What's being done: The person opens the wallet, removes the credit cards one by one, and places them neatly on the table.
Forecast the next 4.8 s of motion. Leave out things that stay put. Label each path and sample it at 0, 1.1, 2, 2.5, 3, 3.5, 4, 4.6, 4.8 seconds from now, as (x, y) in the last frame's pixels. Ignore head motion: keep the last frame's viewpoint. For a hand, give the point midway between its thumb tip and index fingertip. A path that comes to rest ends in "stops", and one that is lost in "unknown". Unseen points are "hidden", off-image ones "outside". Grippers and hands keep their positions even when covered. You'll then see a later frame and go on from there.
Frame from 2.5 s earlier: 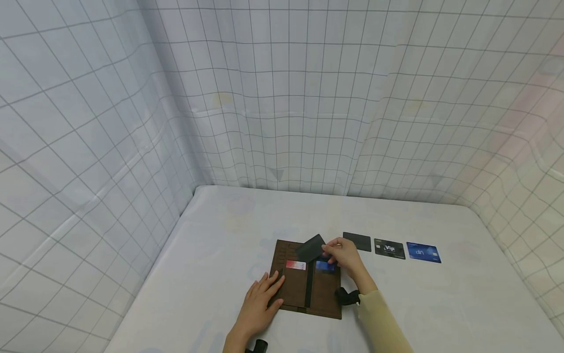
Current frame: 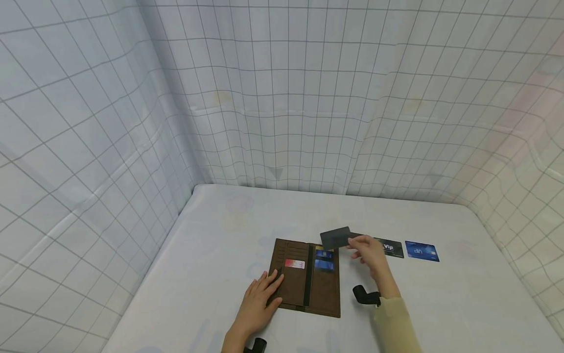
plain black card: (336, 238) (353, 248) (357, 256) (357, 258) stops
right hand: (341, 241) (357, 251) (361, 259) (363, 262) (364, 266) stops

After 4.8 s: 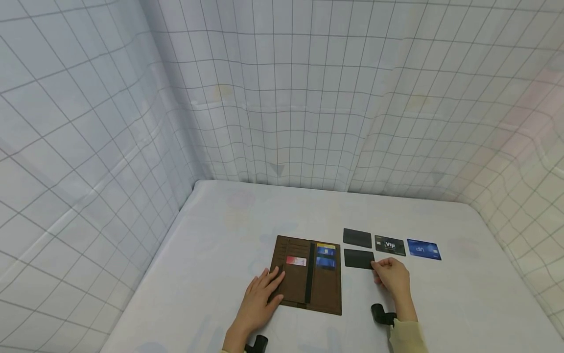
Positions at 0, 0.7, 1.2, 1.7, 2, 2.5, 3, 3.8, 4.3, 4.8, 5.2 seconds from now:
right hand: (366, 265) (351, 259) (310, 260) (295, 263) (294, 262) (294, 261) (293, 262) (295, 258) stops

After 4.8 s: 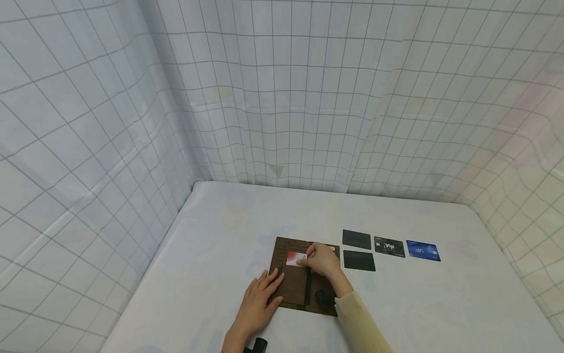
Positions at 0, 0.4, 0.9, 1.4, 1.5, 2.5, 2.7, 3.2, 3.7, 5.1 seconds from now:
right hand: (294, 259) (294, 258) (294, 257) (294, 253) (295, 252) (296, 250) (296, 249) (297, 248) stops

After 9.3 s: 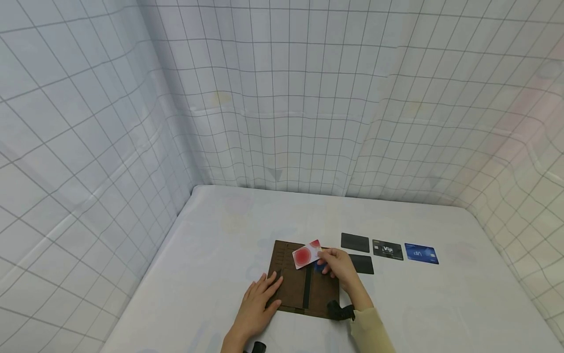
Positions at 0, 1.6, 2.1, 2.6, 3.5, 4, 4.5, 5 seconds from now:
red and white card: (308, 254) (330, 247) (349, 247) (360, 251) (378, 257) (386, 262) (388, 265) (390, 266)
right hand: (310, 255) (332, 254) (350, 254) (362, 258) (382, 266) (389, 271) (390, 274) (392, 275)

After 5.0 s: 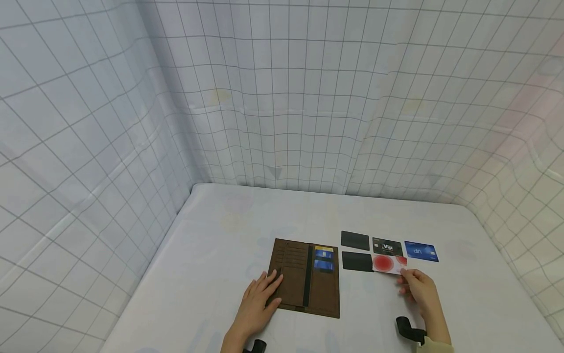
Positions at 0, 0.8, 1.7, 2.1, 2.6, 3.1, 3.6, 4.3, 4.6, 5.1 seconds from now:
right hand: (392, 273) (395, 277) (397, 278) (397, 279) (396, 279) (396, 280) (387, 275) (339, 250) (326, 250) (321, 252)

